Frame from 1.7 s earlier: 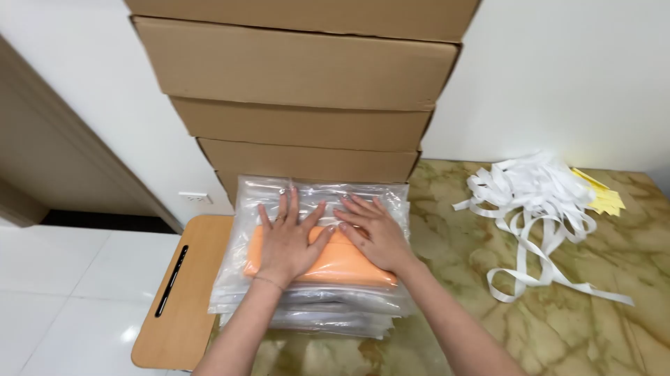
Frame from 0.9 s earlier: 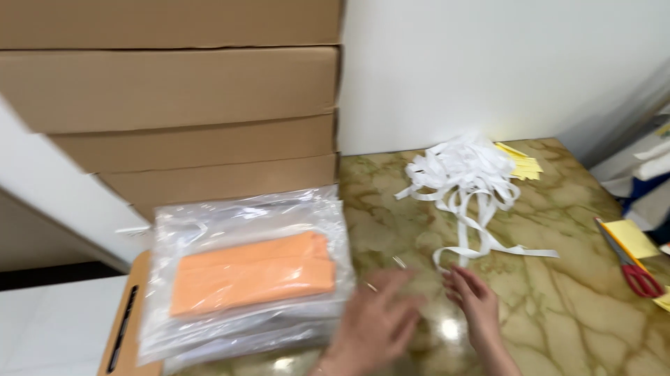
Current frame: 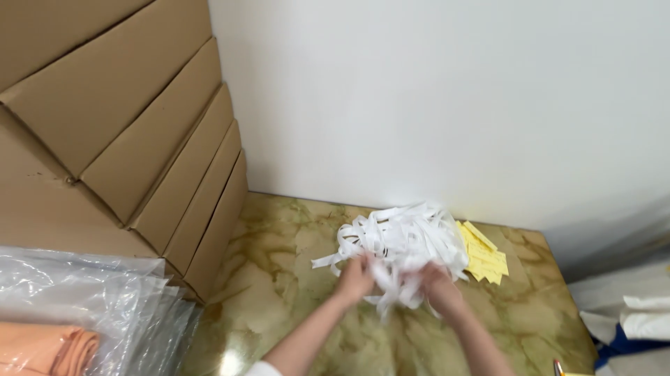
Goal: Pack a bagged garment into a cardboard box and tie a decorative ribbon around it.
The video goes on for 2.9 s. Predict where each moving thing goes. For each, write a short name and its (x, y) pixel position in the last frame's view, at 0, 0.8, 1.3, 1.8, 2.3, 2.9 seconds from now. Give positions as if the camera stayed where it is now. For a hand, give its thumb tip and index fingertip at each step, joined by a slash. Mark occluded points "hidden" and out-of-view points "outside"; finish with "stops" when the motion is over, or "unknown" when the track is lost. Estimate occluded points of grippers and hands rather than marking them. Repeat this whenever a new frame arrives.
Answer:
pile of white ribbons: (406, 245) (393, 260) stops
left hand: (376, 259)/(377, 266) (292, 235)/(274, 153) unknown
right hand: (417, 276)/(412, 279) (343, 216)/(354, 175) unknown

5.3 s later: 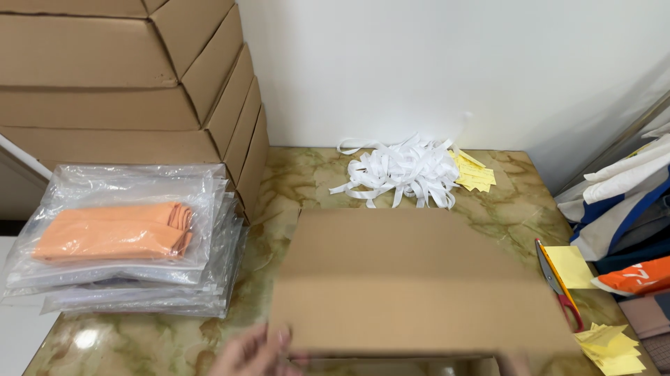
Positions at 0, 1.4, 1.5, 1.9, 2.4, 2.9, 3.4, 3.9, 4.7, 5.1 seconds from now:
orange garment in clear plastic bag: (117, 230) (117, 230) (117, 230) (117, 230) (111, 230) (34, 225) outside (318, 333) (343, 314) (343, 314)
brown cardboard mailer box: (408, 292) (327, 269) (327, 269) (327, 269) (327, 269) (327, 269) (327, 269) (327, 269) (327, 269) (343, 271)
left hand: (286, 332)/(293, 330) (258, 242)/(261, 224) (199, 265)/(206, 247) (21, 237)/(26, 237) (69, 189)/(73, 198) (52, 184)/(49, 182) outside (264, 307)/(266, 310) (283, 241)/(276, 222) (261, 195)/(258, 197)
right hand: (483, 318)/(484, 307) (445, 347)/(447, 318) unknown

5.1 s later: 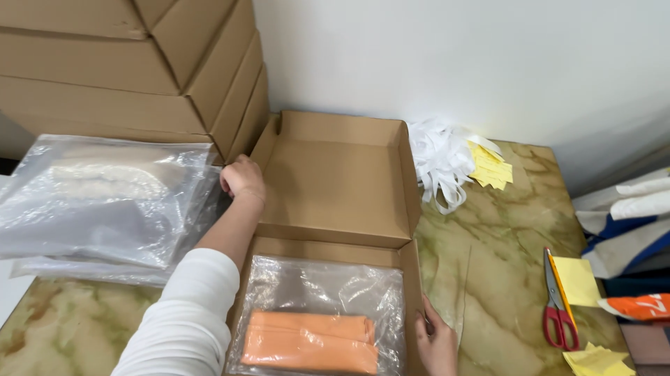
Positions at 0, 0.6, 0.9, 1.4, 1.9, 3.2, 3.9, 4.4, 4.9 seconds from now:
brown cardboard mailer box: (327, 266) (336, 256) (334, 266) (336, 346) (324, 361) (354, 282) (331, 249) (347, 321) (368, 310)
left hand: (244, 174)/(242, 176) (246, 180)/(244, 175) (225, 235)/(221, 230) (202, 357)/(209, 330) outside (163, 313)/(163, 276) (151, 225)/(186, 227) (158, 359)/(155, 304) outside/(247, 344)
right hand: (420, 318)/(421, 296) (429, 320)/(436, 300) (432, 297)/(433, 288) (527, 366)/(479, 351) outside (508, 318)/(512, 300) (502, 251)/(496, 236) outside/(510, 372) outside

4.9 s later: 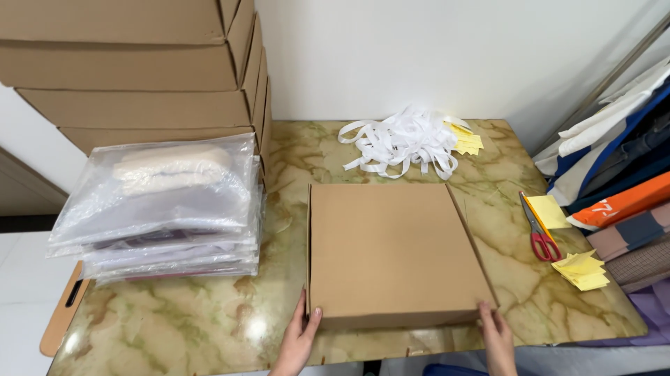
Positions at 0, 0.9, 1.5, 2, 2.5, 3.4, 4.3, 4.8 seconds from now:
brown cardboard mailer box: (394, 254) (376, 244) stops
long white ribbon: hidden hidden (497, 155) (404, 185) (394, 273) (463, 319) (409, 213) (384, 222)
left hand: (317, 310)/(304, 289) (407, 197)/(412, 189) (464, 133)/(478, 139) (268, 161)/(275, 160) (183, 277)/(198, 246) (378, 278)/(375, 296) (346, 210)/(344, 226) (281, 220)/(277, 233)
right hand: (483, 304)/(479, 304) (444, 156)/(448, 161) (531, 183)/(541, 195) (561, 184)/(563, 197) (535, 239)/(530, 247) unknown

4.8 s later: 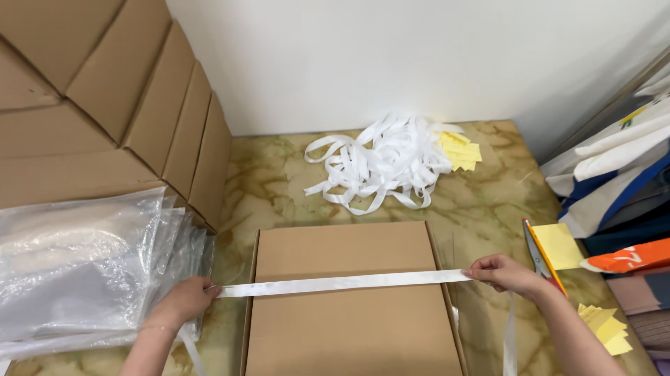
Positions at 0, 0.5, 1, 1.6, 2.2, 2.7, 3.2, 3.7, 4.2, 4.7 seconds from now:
brown cardboard mailer box: (351, 308) (351, 308) (352, 307) (368, 286) (364, 309) stops
long white ribbon: (345, 282) (349, 304) (352, 303) (367, 298) outside (237, 345) (234, 334) (200, 361) outside (205, 279)
left hand: (217, 287)/(213, 303) (211, 312)/(213, 312) (262, 305)/(265, 304) (242, 288)/(249, 272) (234, 318)/(247, 323) (197, 365)/(200, 358) (209, 331)/(201, 313) (90, 317)/(42, 286) outside (143, 149)/(139, 110)
right hand: (463, 274)/(474, 283) (456, 297)/(459, 305) (448, 297)/(444, 295) (483, 268)/(484, 248) (481, 285)/(453, 280) (498, 299)/(498, 299) (507, 267)/(510, 254) (541, 218)/(542, 201) (510, 230)/(506, 215) (450, 143)/(438, 131)

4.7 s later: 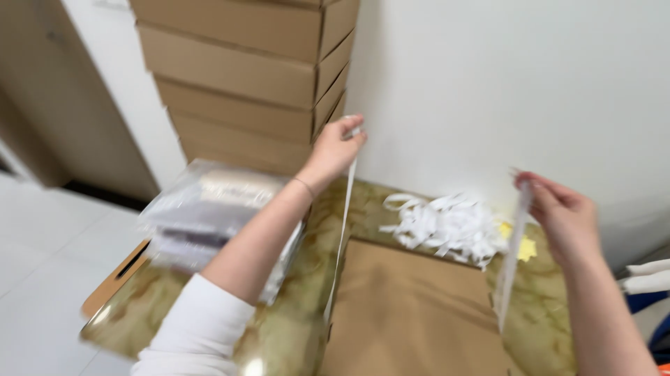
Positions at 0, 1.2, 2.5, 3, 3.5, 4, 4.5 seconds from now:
long white ribbon: (344, 225) (611, 34) (524, 133) (438, 245) (397, 325) (432, 310) (443, 289)
left hand: (365, 133)/(363, 117) outside outside/(577, 29) (362, 169)/(362, 164) unknown
right hand: (533, 184)/(525, 177) outside outside/(547, 30) (534, 215)/(501, 228) (607, 335)/(639, 354) (472, 323)/(487, 315) (466, 324)/(475, 317)

